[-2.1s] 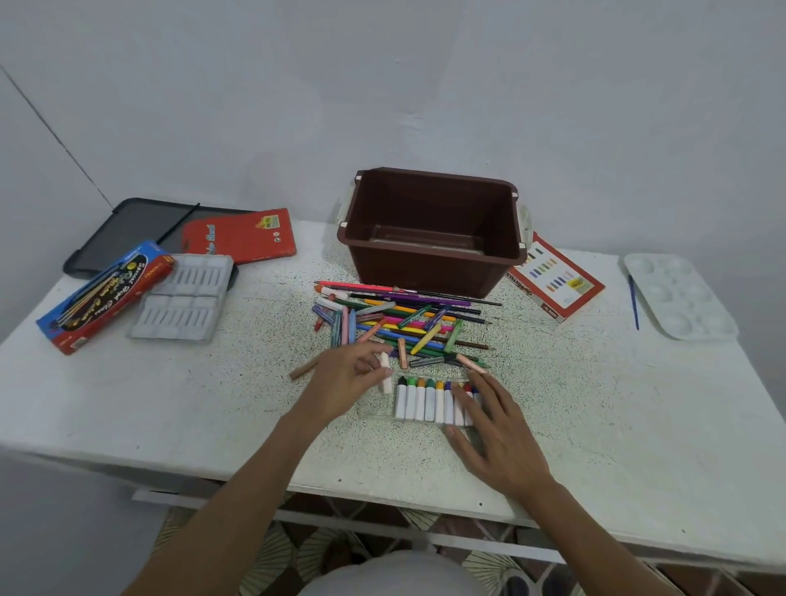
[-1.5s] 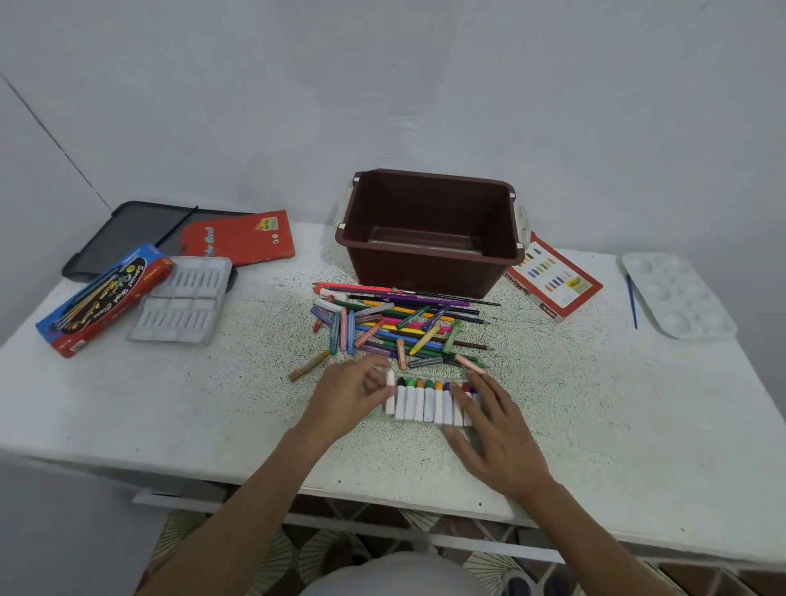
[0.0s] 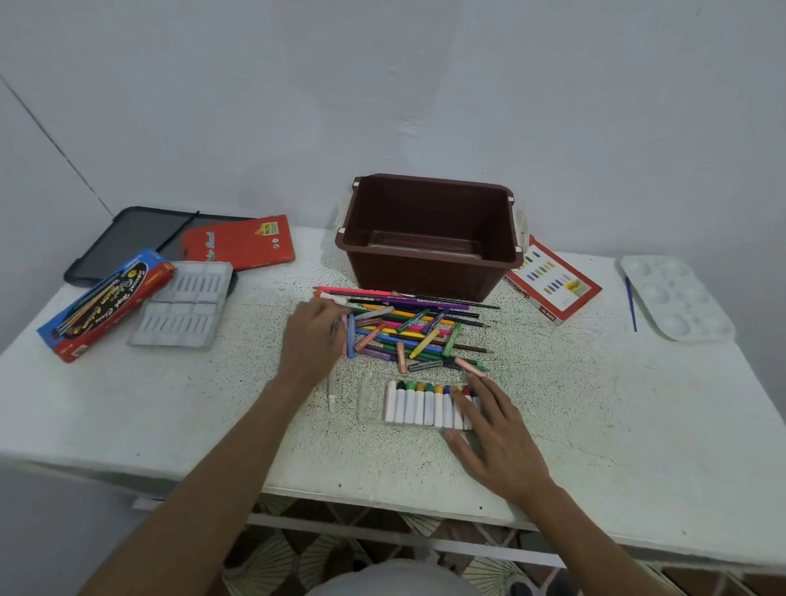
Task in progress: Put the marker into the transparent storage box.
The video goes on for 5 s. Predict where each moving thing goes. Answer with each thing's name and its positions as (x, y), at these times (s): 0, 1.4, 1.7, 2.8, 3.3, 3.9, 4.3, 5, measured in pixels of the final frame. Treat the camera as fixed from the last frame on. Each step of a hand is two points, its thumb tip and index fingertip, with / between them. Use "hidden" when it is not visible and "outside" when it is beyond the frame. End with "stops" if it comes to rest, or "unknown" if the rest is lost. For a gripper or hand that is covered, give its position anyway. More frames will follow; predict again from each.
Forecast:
left hand: (339, 323)/(343, 310) (389, 393)/(388, 361) (388, 401)/(386, 374) (392, 393)/(393, 383) (395, 400)/(398, 383) (330, 296)/(334, 289) (330, 293)/(333, 297) (332, 289)/(328, 279)

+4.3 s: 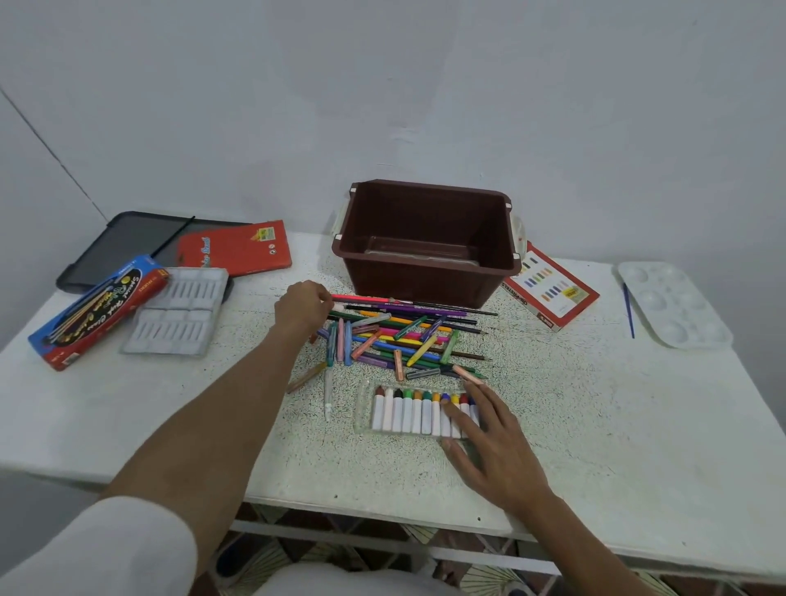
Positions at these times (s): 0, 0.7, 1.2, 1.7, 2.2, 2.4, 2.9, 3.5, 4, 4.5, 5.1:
orange-capped paint tube: (335, 305) (335, 299) (366, 392) (369, 410) (369, 414) hidden hidden hidden hidden hidden hidden
left hand: (326, 300)/(330, 303) (328, 296)/(325, 286) (366, 384)/(367, 369) (371, 396)/(377, 383) (368, 404)/(375, 387) (379, 419)/(388, 397) (395, 439)/(402, 401) (403, 446)/(405, 398) (392, 429)/(392, 383) (248, 359)/(255, 338) (50, 335)/(38, 326)
right hand: (448, 439)/(448, 399) (447, 438)/(448, 399) (448, 437)/(448, 398) (448, 437)/(447, 397) (449, 438)/(448, 398) (448, 441)/(447, 398) (433, 453)/(427, 412) (424, 458)/(426, 407) (422, 446)/(428, 397) (312, 372)/(314, 328) (144, 292)/(152, 262)

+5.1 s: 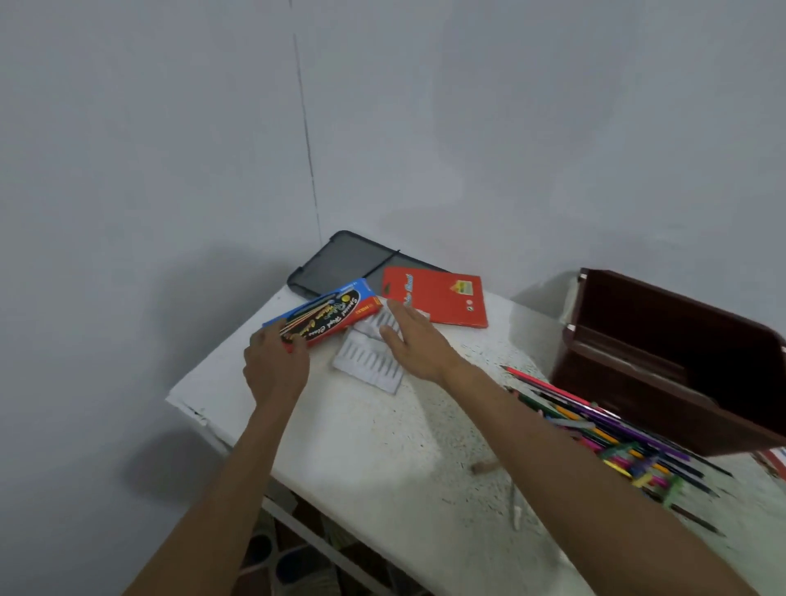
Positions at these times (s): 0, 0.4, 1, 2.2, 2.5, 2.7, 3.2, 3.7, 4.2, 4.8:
red and blue watercolour box: (323, 316) (320, 315) (386, 326) (645, 538) (652, 540) (641, 541) (627, 538) (616, 525) (583, 504) (571, 518)
left hand: (291, 336)/(281, 323) (285, 332)/(276, 324) (331, 320)/(318, 309) (571, 493)/(572, 468) (564, 488)/(576, 488) (555, 493)/(574, 493) (630, 593)/(594, 463) (638, 595)/(635, 481) (606, 565)/(589, 459) (595, 587)/(576, 476)
right hand: (383, 327)/(388, 298) (351, 326)/(353, 311) (447, 317)/(437, 326) (759, 594)/(757, 578) outside/(764, 590) outside/(763, 595) (729, 595)/(740, 559) (741, 585)/(726, 566) (681, 581)/(666, 537) outside/(669, 552)

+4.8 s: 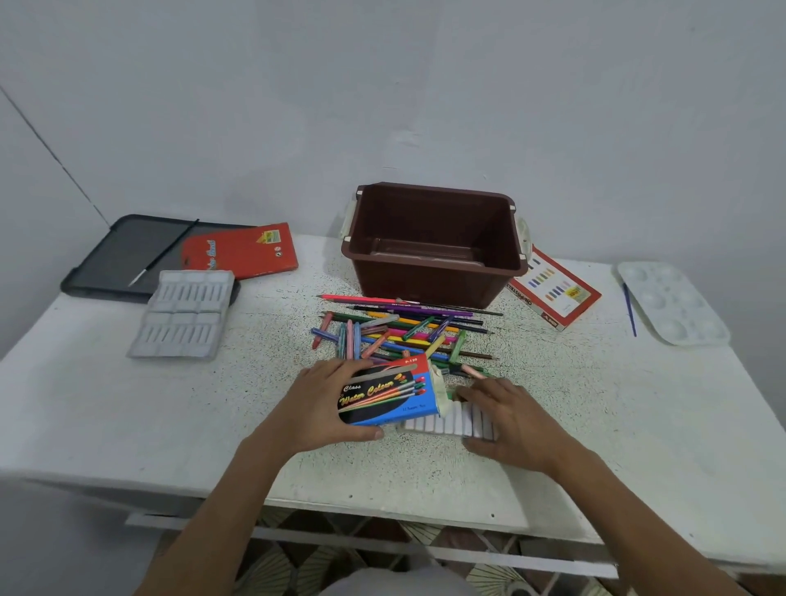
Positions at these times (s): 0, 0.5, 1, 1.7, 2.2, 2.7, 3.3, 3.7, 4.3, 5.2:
clear tray of paint tubes: (451, 418) (487, 412) (488, 413) (498, 408) (495, 431) (486, 430) (478, 433) (479, 434) (463, 442) (459, 429)
red and blue watercolour box: (373, 393) (404, 435) (403, 434) (370, 414) (369, 422) (372, 421) (367, 425) (368, 426) (370, 427) (372, 419)
left hand: (385, 434)/(371, 360) (418, 475)/(408, 397) (421, 474)/(401, 394) (390, 451)/(376, 378) (388, 456)/(379, 384) (388, 456)/(382, 381) (384, 461)/(378, 383) (383, 462)/(379, 387) (384, 462)/(384, 390) (389, 455)/(385, 383)
right hand: (463, 439)/(455, 386) (492, 436)/(480, 384) (488, 434)/(481, 384) (504, 434)/(497, 382) (502, 455)/(488, 408) (493, 452)/(480, 404) (480, 454)/(468, 409) (484, 457)/(473, 411) (463, 467)/(457, 418) (492, 411)/(488, 397)

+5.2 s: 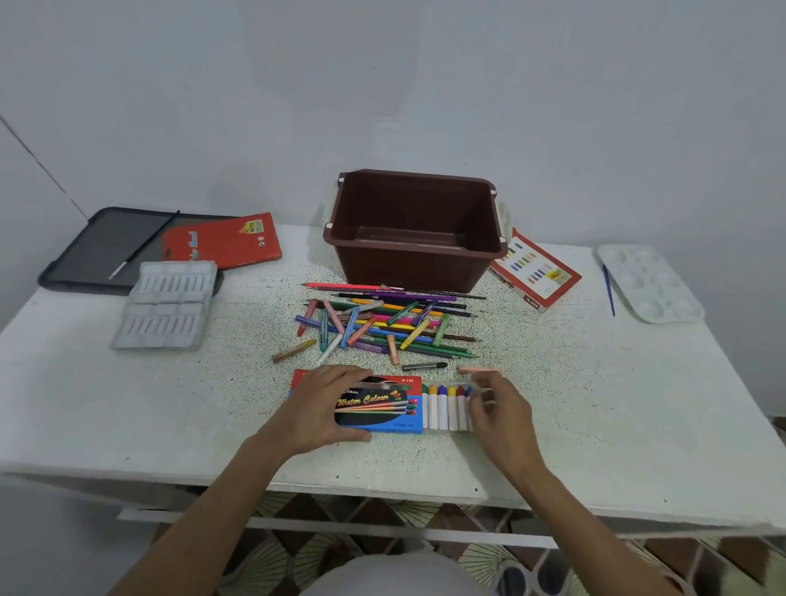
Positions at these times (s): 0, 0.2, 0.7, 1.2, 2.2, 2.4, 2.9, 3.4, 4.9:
red and blue watercolour box: (357, 402) (357, 402) (356, 403) (356, 402) (356, 401) (356, 402) (355, 400) (356, 401) (389, 398)
left hand: (374, 435)/(370, 367) (374, 435)/(370, 367) (376, 439)/(370, 367) (375, 436)/(369, 366) (375, 435)/(366, 366) (374, 436)/(366, 366) (373, 432)/(365, 363) (373, 434)/(365, 366) (332, 379)/(326, 379)
right hand: (474, 390)/(470, 377) (447, 395)/(441, 383) (443, 393)/(437, 386) (438, 400)/(425, 390) (432, 412)/(424, 394) (426, 415)/(417, 395) (425, 411)/(420, 390) (430, 405)/(421, 385) (458, 389)/(444, 398)

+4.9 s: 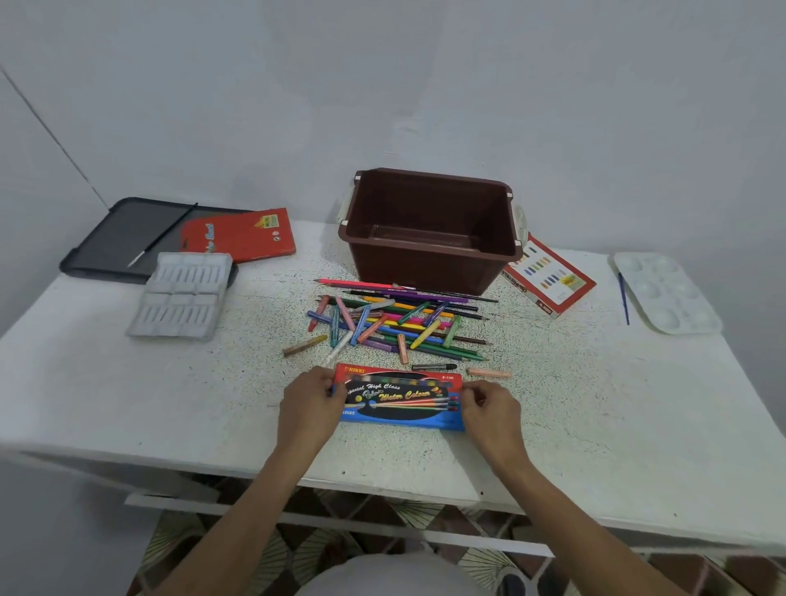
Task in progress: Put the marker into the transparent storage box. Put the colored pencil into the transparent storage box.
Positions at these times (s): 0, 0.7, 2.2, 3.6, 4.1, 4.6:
red and blue watercolour box: (398, 397) (424, 332) (422, 230) (421, 237) stops
white ridged plastic tray: (182, 295) (182, 295) (182, 295) (182, 295) (187, 294) (228, 298)
left hand: (342, 375)/(335, 375) (363, 305)/(355, 301) (400, 232)/(392, 225) (232, 234)/(240, 224) (169, 306)/(151, 286) (180, 294)/(183, 289)
right hand: (467, 391)/(453, 400) (500, 319)/(489, 314) (444, 226)/(452, 229) (316, 208)/(309, 204) (204, 305)/(216, 284) (267, 286)/(251, 291)

